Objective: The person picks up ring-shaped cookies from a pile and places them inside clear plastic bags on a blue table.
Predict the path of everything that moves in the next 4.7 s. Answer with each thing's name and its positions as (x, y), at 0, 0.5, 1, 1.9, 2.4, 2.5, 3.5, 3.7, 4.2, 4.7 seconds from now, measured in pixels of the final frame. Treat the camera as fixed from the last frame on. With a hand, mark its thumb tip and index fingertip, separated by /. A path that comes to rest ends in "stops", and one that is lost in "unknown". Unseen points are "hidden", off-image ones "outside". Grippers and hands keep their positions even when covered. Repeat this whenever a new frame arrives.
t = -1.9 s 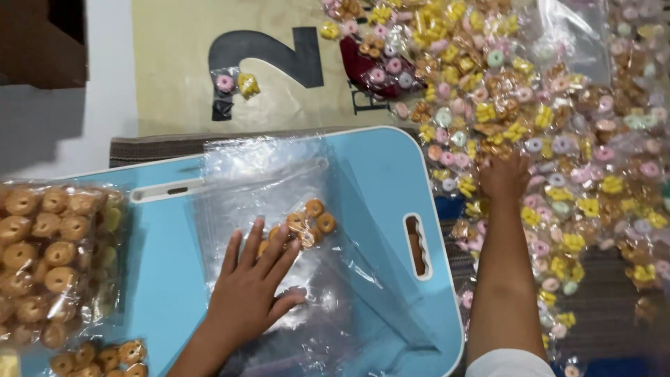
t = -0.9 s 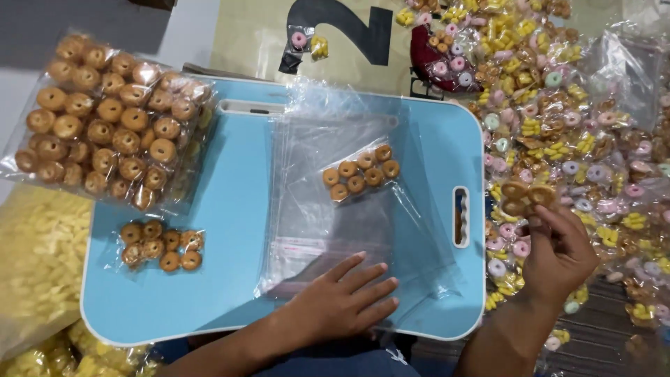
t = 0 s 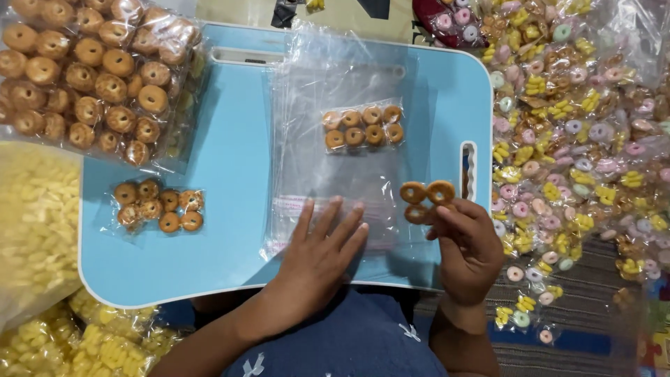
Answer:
small packet of four ring cookies: (426, 201) (418, 264) (371, 322) (386, 201) (359, 189) (356, 179) (331, 156) (332, 158) (353, 147) hidden
clear plastic bag with ring cookies: (372, 194) (367, 191) (370, 189) (395, 191) (390, 192) (394, 188) (388, 181) (387, 183) (386, 186) (388, 178)
left hand: (340, 263)/(364, 226) (338, 273)/(345, 256) (350, 238)/(353, 256) (418, 278)/(430, 268) (316, 140)/(321, 127) (321, 144)/(322, 137) (318, 139)/(314, 138) (317, 136)/(312, 138) (355, 192)/(355, 131) (363, 203)/(362, 140)
right hand: (442, 225)/(442, 211) (426, 275)/(431, 266) (383, 322)/(387, 334) (399, 219)/(409, 189) (373, 192)/(379, 182) (369, 186)/(378, 177) (354, 182)/(345, 156) (359, 189)/(348, 157) (367, 197)/(348, 174) (356, 200)/(352, 188)

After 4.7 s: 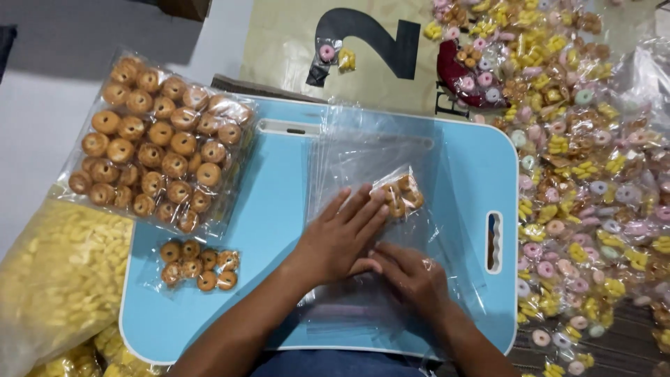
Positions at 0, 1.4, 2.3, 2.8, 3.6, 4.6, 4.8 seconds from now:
left hand: (385, 270)/(386, 208) (388, 286)/(396, 220) stops
right hand: (377, 265)/(374, 254) (359, 294)/(354, 279) (369, 280)/(364, 266) (372, 276)/(362, 262) (365, 284)/(359, 261) (372, 276)/(360, 264) (371, 273)/(364, 261)

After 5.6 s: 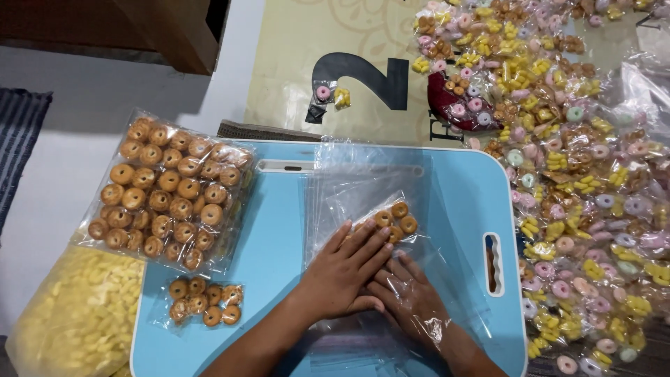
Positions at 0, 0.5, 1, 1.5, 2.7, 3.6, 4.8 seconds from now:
right hand: (371, 298)/(363, 283) (369, 298)/(364, 284) (375, 295)/(366, 279) (373, 296)/(377, 275) (379, 289)/(380, 263) stops

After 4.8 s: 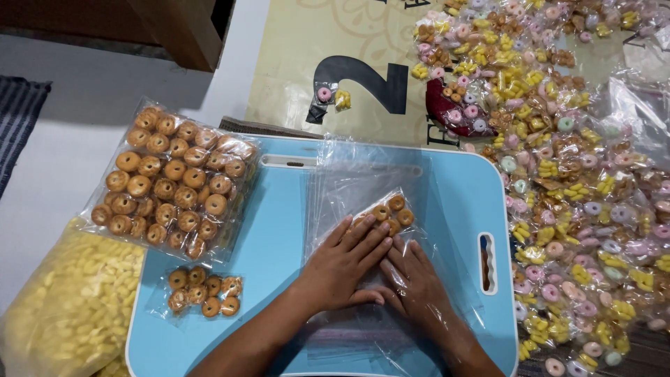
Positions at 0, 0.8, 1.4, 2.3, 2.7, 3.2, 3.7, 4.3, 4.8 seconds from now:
small packet of four ring cookies: hidden hidden hidden hidden hidden hidden hidden (559, 184) (598, 206)
left hand: (388, 301)/(391, 237) (387, 299)/(392, 237) (387, 302)/(392, 237) (389, 296)/(391, 237) (387, 295)/(394, 245) (394, 300)/(401, 243) (391, 298)/(391, 240) (389, 295)/(384, 240) (396, 291)/(406, 231)
right hand: (376, 284)/(379, 258) (377, 287)/(376, 258) (374, 290)/(373, 260) (376, 294)/(375, 262) (414, 335)/(408, 301) (549, 290)/(545, 283) (523, 220)/(523, 208) (533, 202)/(553, 193) (604, 218)/(607, 219)

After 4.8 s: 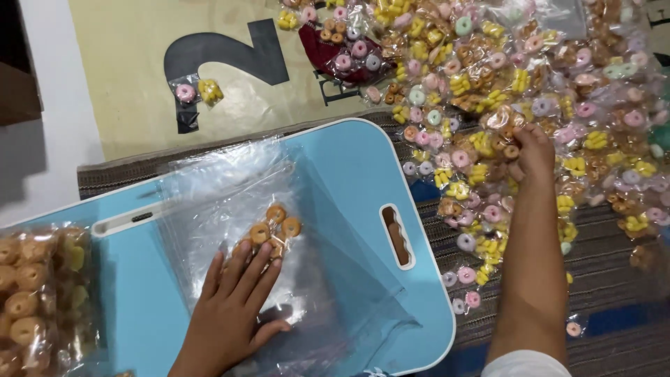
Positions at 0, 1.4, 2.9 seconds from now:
clear plastic bag with ring cookies: (312, 283) (312, 283) (285, 290)
small packet of four ring cookies: (502, 123) (332, 204) (332, 204)
small packet of four ring cookies: (508, 145) (396, 236) outside
left hand: (296, 323)/(280, 259) outside/(321, 340) (309, 365)/(309, 371)
right hand: (515, 130)/(518, 130) (412, 227)/(405, 229) outside

